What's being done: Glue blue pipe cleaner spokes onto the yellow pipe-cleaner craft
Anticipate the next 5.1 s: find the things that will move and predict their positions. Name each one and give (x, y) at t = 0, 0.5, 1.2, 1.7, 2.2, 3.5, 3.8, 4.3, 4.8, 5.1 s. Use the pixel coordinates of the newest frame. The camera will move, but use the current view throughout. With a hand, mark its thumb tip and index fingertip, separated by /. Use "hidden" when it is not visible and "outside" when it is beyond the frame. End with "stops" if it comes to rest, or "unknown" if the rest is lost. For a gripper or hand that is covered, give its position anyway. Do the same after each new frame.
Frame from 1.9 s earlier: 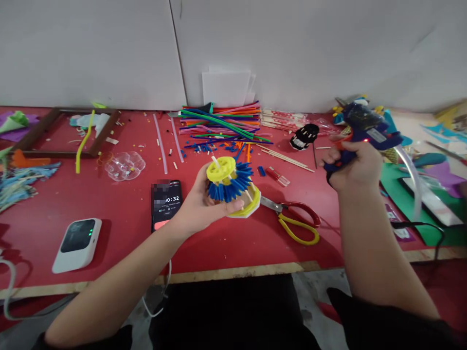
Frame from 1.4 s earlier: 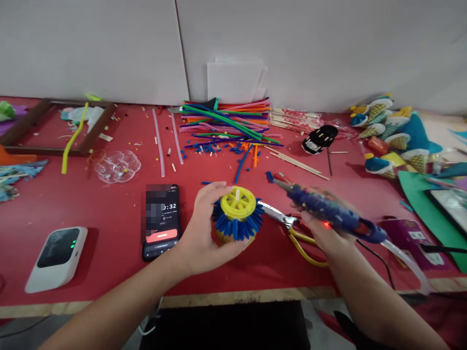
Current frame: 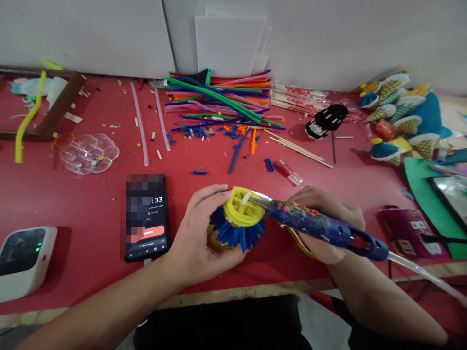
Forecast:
yellow and blue pipe-cleaner craft: (237, 222) (238, 221) (239, 220) (226, 207) (227, 208) (209, 198) (199, 189) (194, 184) (191, 186) (196, 195)
blue hot glue gun: (323, 227) (324, 228) (327, 223) (326, 230) (327, 231) hidden (340, 158) (296, 177) (301, 186) (301, 186)
left hand: (243, 242)/(235, 198) (241, 242)/(236, 199) (237, 238)/(236, 201) (234, 224)/(225, 197) (236, 222)/(223, 199) (229, 219)/(200, 180) (211, 206)/(181, 177) (196, 201)/(177, 170) (197, 214)/(165, 168) (218, 226)/(176, 167)

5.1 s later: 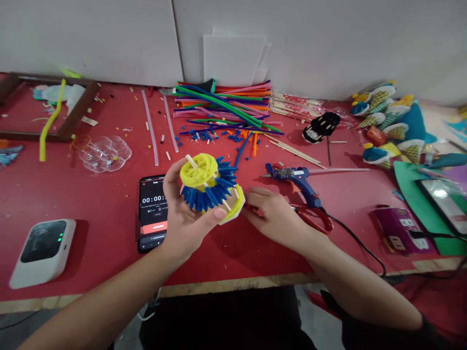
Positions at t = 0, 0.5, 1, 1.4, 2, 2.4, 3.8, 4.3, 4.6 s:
yellow and blue pipe-cleaner craft: (209, 187) (231, 201) (233, 200) (233, 200) (232, 200) (232, 200) (242, 210) (247, 213) (247, 214)
short blue pipe-cleaner piece: hidden (276, 190) (277, 192) (282, 186) (283, 186) (304, 174) (281, 204) (278, 217) (275, 217)
left hand: (228, 213)/(193, 163) (252, 229)/(228, 181) (248, 225)/(236, 184) (247, 224)/(236, 182) (246, 222)/(234, 182) (246, 222)/(234, 184) (253, 235)/(250, 194) (257, 241)/(259, 196) (257, 243)/(256, 196)
right hand: (240, 207)/(234, 212) (265, 195)/(269, 192) (272, 200)/(280, 193) (277, 191)/(282, 189) (280, 188)/(287, 184) (301, 176)/(307, 171) (282, 206)/(288, 196) (281, 218)/(279, 212) (275, 220)/(275, 213)

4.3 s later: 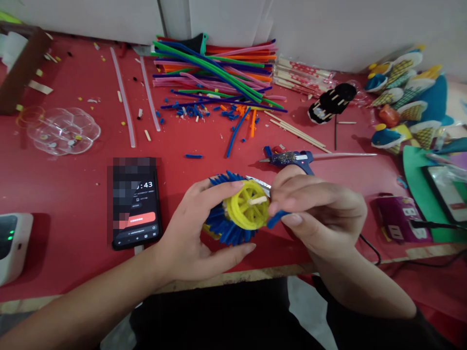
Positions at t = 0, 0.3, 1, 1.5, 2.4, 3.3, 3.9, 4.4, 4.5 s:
short blue pipe-cleaner piece: (276, 218) (272, 217) (267, 215) stops
left hand: (248, 239)/(253, 189) (248, 242)/(249, 189) (248, 242)/(247, 191) (247, 240)/(249, 190) (245, 241)/(251, 188) (246, 242)/(258, 196) (247, 242)/(261, 193) (248, 234)/(257, 196) (248, 235)/(258, 196)
right hand: (280, 218)/(279, 213) (271, 219)/(273, 214) (263, 216)/(267, 216) (261, 217)/(266, 216) (257, 219)/(267, 218) (260, 227)/(256, 207) (258, 224)/(255, 206) stops

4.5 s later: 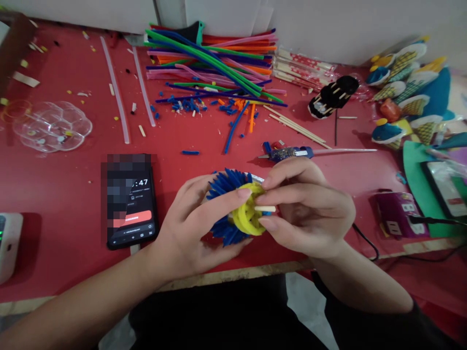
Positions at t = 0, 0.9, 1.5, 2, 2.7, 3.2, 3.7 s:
yellow and blue pipe-cleaner craft: (236, 207) (227, 200) (228, 203) (229, 204) (240, 222) (238, 219) (233, 212)
short blue pipe-cleaner piece: (266, 214) (255, 207) (258, 214) (258, 214) (271, 233) (261, 220) (256, 207)
left hand: (246, 233)/(256, 193) (232, 215)/(237, 196) (240, 222)/(243, 198) (241, 224)/(244, 199) (254, 254)/(267, 199) (254, 263)/(252, 188) (254, 255)/(252, 184)
right hand: (254, 222)/(254, 207) (256, 208)/(257, 212) (256, 213)/(254, 216) (255, 213)/(255, 215) (266, 235)/(253, 223) (271, 225)/(267, 199) (260, 219)/(260, 225)

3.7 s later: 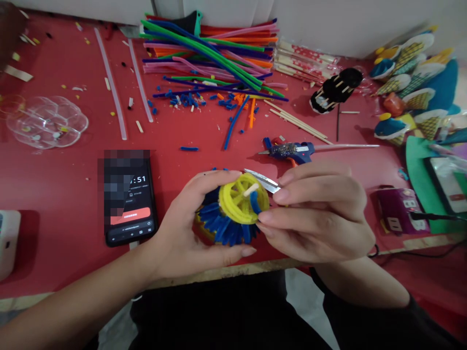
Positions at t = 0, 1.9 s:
yellow and blue pipe-cleaner craft: (232, 209) (205, 187)
short blue pipe-cleaner piece: (255, 203) (182, 142)
left hand: (253, 252)/(251, 180) (176, 207)/(198, 161)
right hand: (260, 216)/(259, 222) (288, 170)/(299, 176)

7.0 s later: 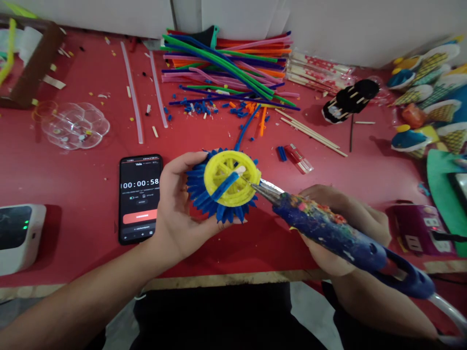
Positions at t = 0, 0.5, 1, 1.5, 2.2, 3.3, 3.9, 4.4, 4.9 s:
yellow and blue pipe-cleaner craft: (223, 187) (221, 181) (201, 166) (180, 158) (187, 160) (220, 178) (235, 195) stops
blue hot glue gun: hidden (345, 226) (330, 149) (293, 168) stops
short blue pipe-cleaner piece: (225, 186) (226, 176) (183, 143) (143, 132) (153, 133) (205, 153) (225, 180) (222, 177) (226, 177)
short blue pipe-cleaner piece: hidden hidden hidden hidden hidden (283, 193) (309, 178) (306, 162) (292, 173)
left hand: (251, 240)/(213, 160) (246, 226)/(208, 157) (225, 202)/(182, 149) (204, 196)/(157, 148) (209, 194)/(169, 150) (239, 217)/(205, 162) (251, 243)/(226, 168) (249, 238)/(225, 168) (250, 234)/(228, 171)

